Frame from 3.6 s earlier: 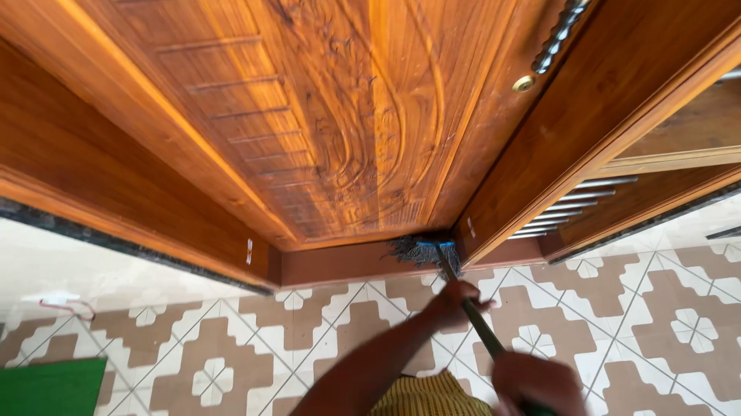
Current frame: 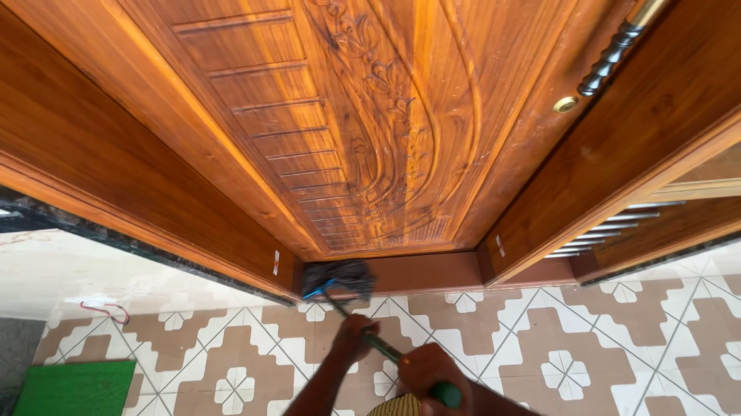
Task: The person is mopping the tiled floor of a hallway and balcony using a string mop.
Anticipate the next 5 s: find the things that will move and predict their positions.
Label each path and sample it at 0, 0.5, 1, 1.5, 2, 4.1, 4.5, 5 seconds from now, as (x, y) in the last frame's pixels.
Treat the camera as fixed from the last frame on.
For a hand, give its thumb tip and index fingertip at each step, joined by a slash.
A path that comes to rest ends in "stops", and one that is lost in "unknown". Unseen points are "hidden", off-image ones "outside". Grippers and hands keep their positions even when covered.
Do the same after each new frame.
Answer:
string mop with green handle: (336, 304) (419, 297) (489, 328) (641, 383) (712, 363) (704, 310) (694, 278) (708, 284)
left hand: (386, 326)/(374, 341) (457, 333)/(441, 346) (518, 387)/(494, 392) outside outside (685, 358)/(659, 356) (676, 313)/(656, 316) (673, 319)/(658, 321)
right hand: outside/(416, 406) outside outside outside outside outside outside outside

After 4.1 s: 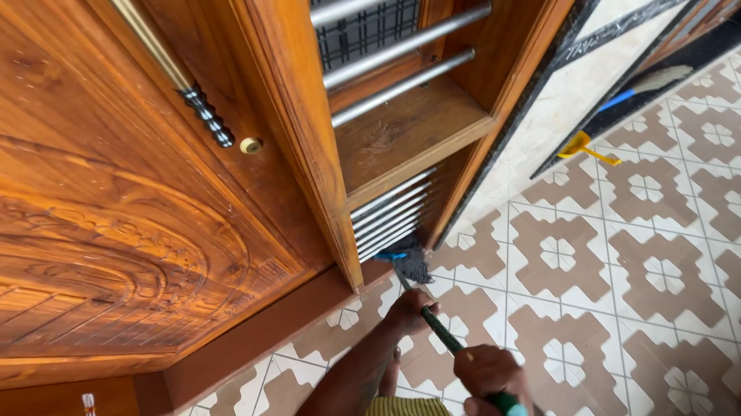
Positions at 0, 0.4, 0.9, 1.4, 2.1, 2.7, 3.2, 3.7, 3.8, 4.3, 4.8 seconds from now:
string mop with green handle: (404, 281) (390, 254) (409, 249) (389, 269) (523, 285) (551, 269) (537, 262) (568, 202) (592, 194) (620, 153) (545, 195)
left hand: (438, 308)/(425, 315) (424, 269)/(412, 281) (431, 271)/(422, 279) (417, 283)/(409, 294) (551, 324)/(529, 321) (530, 320)/(516, 311) (542, 308)/(518, 306) (564, 249)/(558, 249) (571, 234)/(567, 233) (610, 199)/(597, 201) (566, 219)/(549, 239)
right hand: outside/(489, 410) (437, 299)/(459, 306) (425, 316)/(448, 318) (445, 336)/(462, 330) (558, 351)/(581, 369) (494, 353)/(528, 374) (503, 341)/(531, 357) unknown

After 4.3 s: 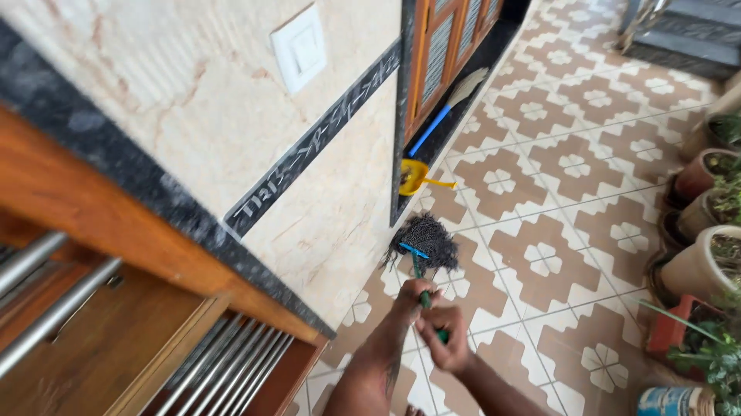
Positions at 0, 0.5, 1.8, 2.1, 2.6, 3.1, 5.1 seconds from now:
string mop with green handle: (417, 266) outside (391, 336) (463, 261) (401, 315) outside outside
left hand: (442, 292)/(433, 295) (374, 406)/outside (452, 327)/(445, 343) (492, 297)/(482, 299) (450, 332)/(433, 348) outside outside
right hand: (416, 325)/(435, 336) outside (489, 363)/(507, 384) (494, 361)/(525, 356) outside/(491, 414) outside unknown

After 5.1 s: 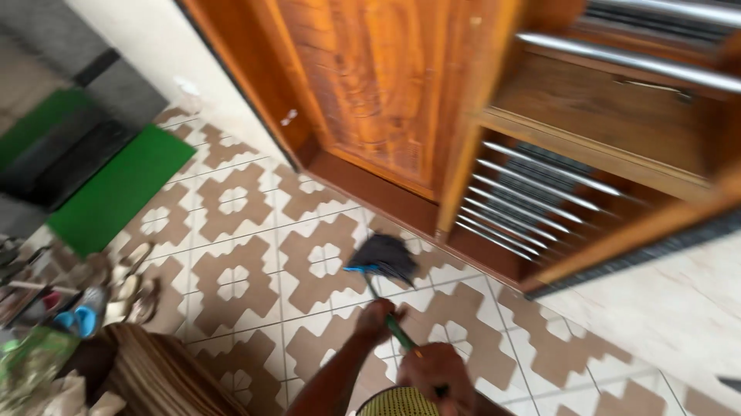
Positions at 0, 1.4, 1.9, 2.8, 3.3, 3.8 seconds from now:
string mop with green handle: (370, 285) outside outside (292, 311) (438, 358) outside
left hand: (408, 318)/(391, 324) outside outside (351, 335)/(339, 325) (515, 399)/(502, 398) outside

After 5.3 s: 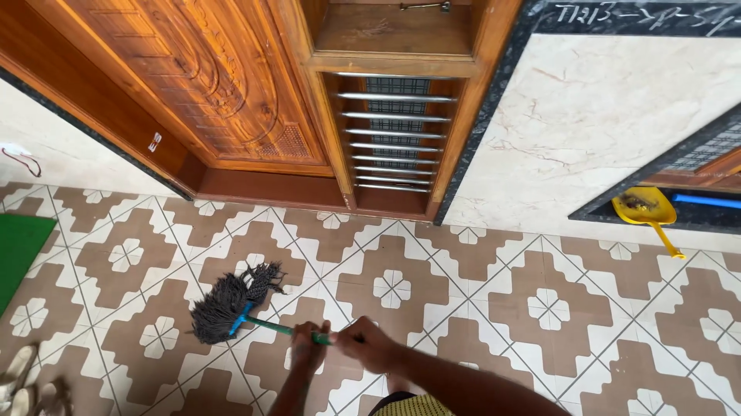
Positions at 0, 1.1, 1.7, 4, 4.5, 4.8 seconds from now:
string mop with green handle: (264, 324) outside (582, 338) (642, 286) (620, 282) (611, 280)
left hand: (327, 322)/(317, 335) outside (617, 400)/(582, 394) (638, 359)/(601, 338) unknown
right hand: (334, 342)/(355, 359) outside outside unknown

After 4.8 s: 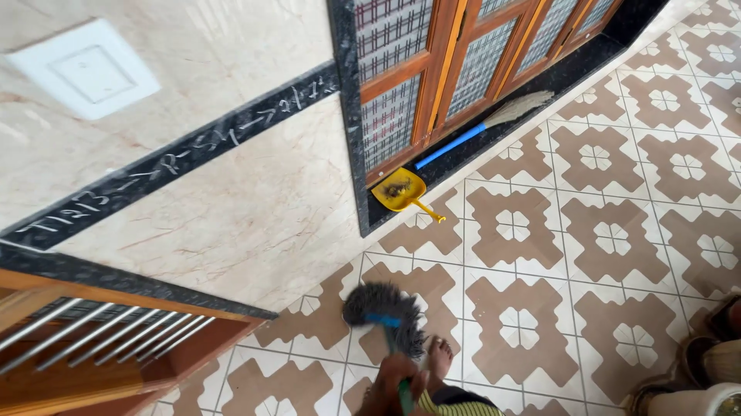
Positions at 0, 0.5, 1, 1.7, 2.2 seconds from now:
string mop with green handle: (389, 335) (446, 269) (314, 363) outside outside
left hand: (425, 399)/(406, 404) (462, 301)/(445, 304) (373, 358)/(364, 379) outside outside

